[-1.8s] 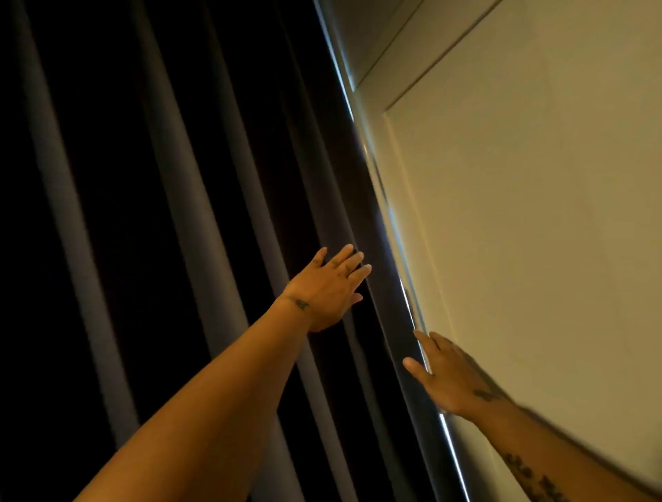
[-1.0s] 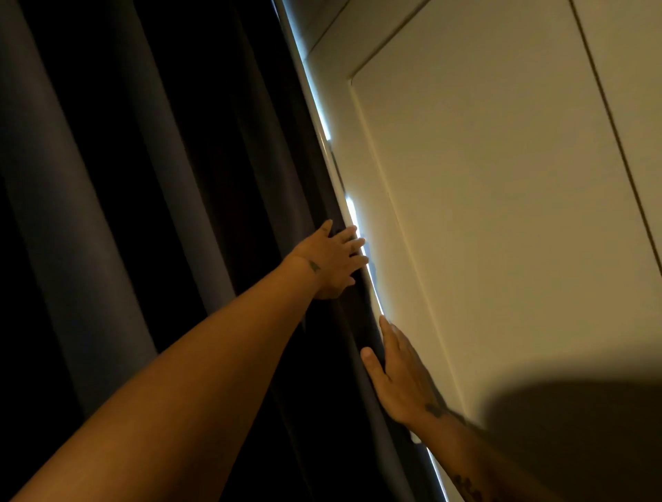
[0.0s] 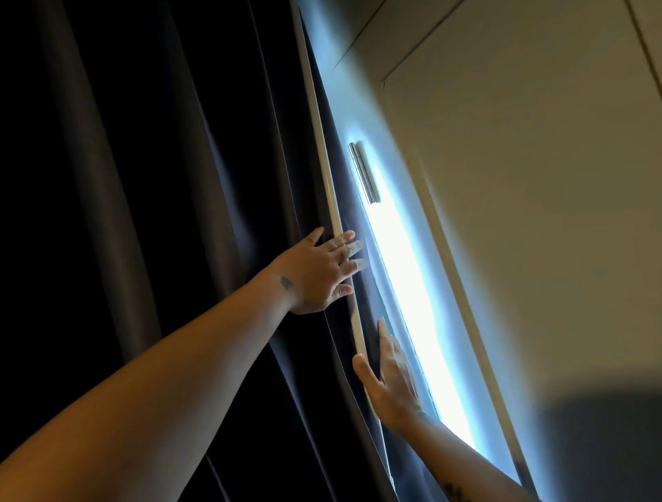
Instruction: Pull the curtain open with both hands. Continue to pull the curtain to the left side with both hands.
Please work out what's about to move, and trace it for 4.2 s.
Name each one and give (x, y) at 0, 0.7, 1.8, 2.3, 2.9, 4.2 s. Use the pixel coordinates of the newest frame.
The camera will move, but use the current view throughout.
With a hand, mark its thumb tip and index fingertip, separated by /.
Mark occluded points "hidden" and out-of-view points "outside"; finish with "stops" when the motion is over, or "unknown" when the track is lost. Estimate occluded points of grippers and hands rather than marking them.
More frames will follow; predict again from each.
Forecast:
dark gray curtain with white wand: (197, 238) (181, 249) hidden hidden hidden hidden
left hand: (354, 284)/(369, 254) (354, 294)/(343, 269) (148, 396)/(140, 363) outside outside outside
right hand: (359, 355)/(377, 313) (300, 396)/(343, 334) outside outside outside/(65, 468) outside

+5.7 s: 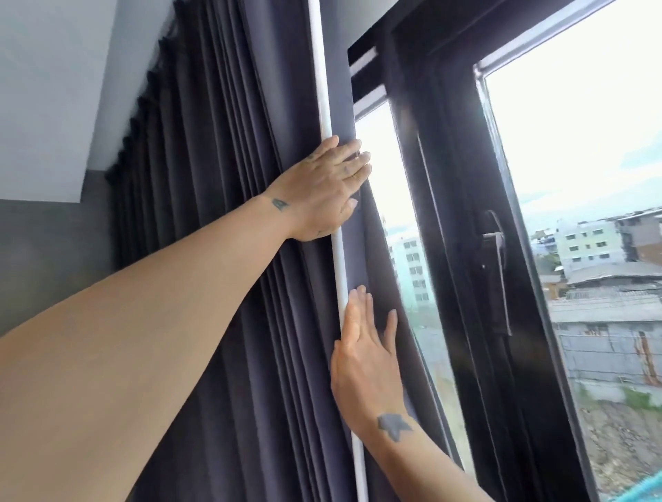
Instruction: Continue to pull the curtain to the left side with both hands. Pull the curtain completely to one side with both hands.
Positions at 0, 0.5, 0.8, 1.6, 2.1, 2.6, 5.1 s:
dark gray curtain with white wand: (253, 228) (190, 269) (181, 298) (169, 303) (162, 303) (151, 300) (131, 321)
left hand: (356, 193)/(369, 154) (265, 227)/(277, 195) (241, 237)/(253, 207) (218, 249)/(228, 223) (200, 258)/(209, 236) (181, 269)/(191, 249) (150, 286)/(157, 269)
right hand: (351, 365)/(356, 298) (259, 341)/(267, 304) (229, 339)/(240, 310) (222, 343)/(222, 308) (201, 340)/(203, 309) (187, 339)/(187, 311) (147, 340)/(154, 322)

